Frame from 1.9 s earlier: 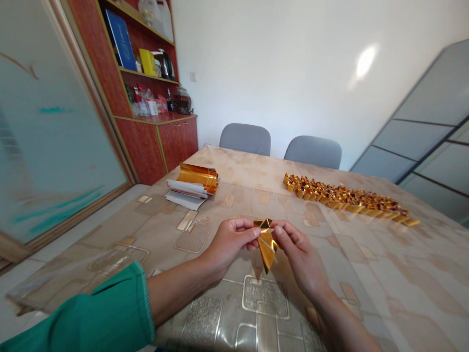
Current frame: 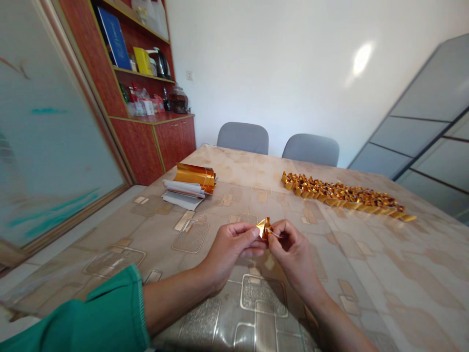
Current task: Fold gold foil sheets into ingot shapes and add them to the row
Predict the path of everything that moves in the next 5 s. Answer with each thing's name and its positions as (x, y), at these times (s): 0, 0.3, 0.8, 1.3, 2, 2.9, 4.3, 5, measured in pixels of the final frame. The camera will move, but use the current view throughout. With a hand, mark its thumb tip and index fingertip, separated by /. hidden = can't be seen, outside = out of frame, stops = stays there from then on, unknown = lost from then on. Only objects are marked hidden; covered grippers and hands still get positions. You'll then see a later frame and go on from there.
left hand: (264, 230)/(263, 235) (264, 230)/(264, 235) (267, 233)/(268, 237) (263, 231)/(264, 235) (264, 232)/(261, 234) (265, 237)/(261, 237) (259, 229)/(253, 227) (259, 229)/(253, 228)

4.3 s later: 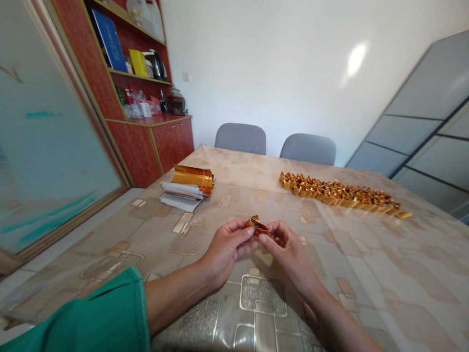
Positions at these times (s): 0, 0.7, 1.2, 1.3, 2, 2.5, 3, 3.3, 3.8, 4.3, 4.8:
folded gold foil ingot: (257, 227) (257, 229) (262, 229) (261, 230) (265, 227) (266, 245) (264, 241) (262, 238) (264, 228) stops
left hand: (258, 229)/(252, 228) (258, 230)/(252, 228) (258, 225)/(257, 225) (260, 229)/(256, 228) (256, 222)/(262, 223) (258, 240)/(260, 242) (259, 229)/(259, 230) (260, 230)/(258, 232) (260, 229)/(254, 230) stops
right hand: (261, 234)/(266, 235) (265, 231)/(264, 240) (265, 231)/(266, 241) (264, 233)/(266, 242) (265, 232)/(266, 240) (265, 239)/(267, 239) (270, 238)/(268, 237) (264, 238)/(265, 238) (261, 235)/(264, 238) (259, 235)/(264, 243) (262, 230)/(269, 240)

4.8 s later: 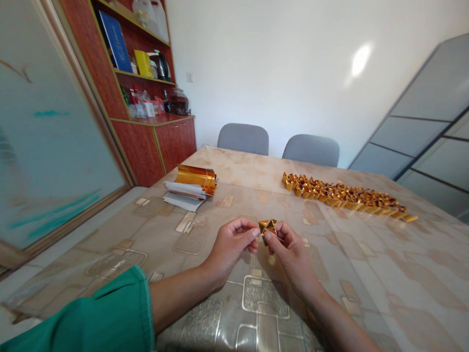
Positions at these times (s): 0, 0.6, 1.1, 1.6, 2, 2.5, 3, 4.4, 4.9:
folded gold foil ingot: (267, 229) (268, 236) (271, 245) (269, 247) (272, 252) (271, 255) (267, 254) (267, 240) (264, 243)
left hand: (263, 230)/(257, 231) (265, 232)/(258, 234) (267, 239)/(265, 244) (265, 243)/(260, 245) (268, 247)/(261, 248) (265, 245)/(264, 234) (274, 250)/(259, 245) (261, 234)/(261, 227) (263, 237)/(261, 233)
right hand: (265, 231)/(272, 241) (281, 224)/(265, 234) (277, 239)/(273, 250) (283, 239)/(281, 254) (281, 244)/(272, 249) (277, 243)/(273, 250) (274, 243)/(270, 251) (266, 253)/(266, 243) (275, 238)/(266, 241)

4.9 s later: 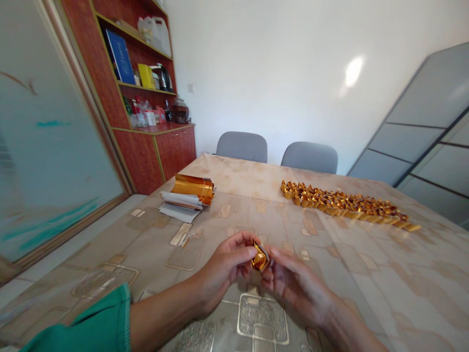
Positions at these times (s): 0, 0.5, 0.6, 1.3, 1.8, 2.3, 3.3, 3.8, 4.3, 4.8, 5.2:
folded gold foil ingot: (260, 258) (257, 264) (256, 266) (254, 265) (252, 265) (251, 257) (261, 254) (259, 259) (253, 261) (256, 258) (258, 255)
left hand: (259, 251)/(258, 247) (258, 257)/(259, 252) (259, 261)/(259, 254) (259, 260)/(258, 257) (258, 257)/(258, 257) (253, 252)/(258, 252) (256, 250)/(257, 250) (258, 252)/(261, 254) (256, 256)/(259, 256) (255, 254)/(261, 253) (254, 251)/(261, 253)
right hand: (272, 253)/(263, 256) (265, 261)/(262, 268) (263, 260)/(261, 269) (261, 260)/(261, 274) (260, 260)/(264, 278) (263, 255)/(264, 272) (270, 252)/(276, 273) (266, 256)/(264, 267) (263, 256)/(259, 269) (264, 257)/(258, 263) (266, 255)/(261, 262)

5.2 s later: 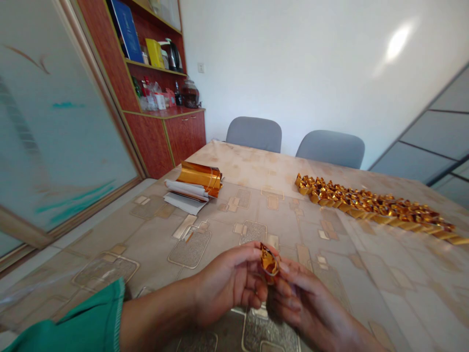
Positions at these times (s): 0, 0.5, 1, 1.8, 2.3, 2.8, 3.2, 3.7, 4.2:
folded gold foil ingot: (270, 263) (270, 255) (271, 256) (275, 255) (281, 251) (301, 232) (345, 226) (311, 199) hidden
left hand: (266, 257)/(274, 259) (270, 255)/(266, 245) (271, 258)/(267, 248) (271, 254)/(268, 246) (270, 254)/(267, 247) (265, 262)/(266, 250) (266, 268)/(269, 257) stops
right hand: (280, 265)/(273, 271) (286, 266)/(278, 256) (274, 269)/(270, 257) (284, 256)/(277, 254) (291, 251)/(283, 246) (303, 239)/(300, 236) (341, 227)/(343, 229) (310, 203)/(311, 203) (308, 196)/(311, 196)

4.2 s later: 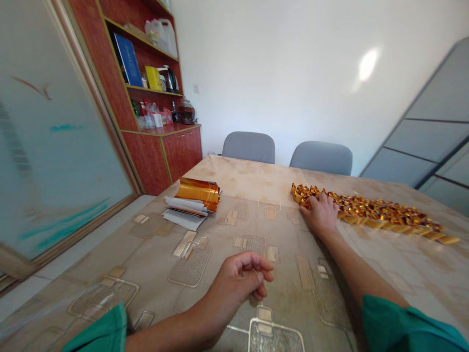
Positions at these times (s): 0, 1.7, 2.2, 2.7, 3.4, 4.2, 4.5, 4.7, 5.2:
gold foil sheet with white back: hidden (195, 190) (195, 192) (191, 191) (271, 277) (281, 275) (288, 272) (289, 301) (289, 305)
left hand: (267, 277)/(270, 272) (179, 197)/(175, 200) (177, 191)/(174, 195) (176, 185)/(178, 186) (244, 259)/(252, 257) (247, 259)/(261, 268) (252, 255)/(250, 229) (258, 274)/(271, 267) (266, 317)/(265, 315)
right hand: (304, 204)/(307, 205) (287, 253)/(290, 263) (285, 254)/(289, 263) (285, 255)/(290, 262) (314, 233)/(285, 240) (291, 257)/(289, 256) (310, 273)/(304, 277) (319, 324)/(300, 327) (322, 351)/(306, 339)

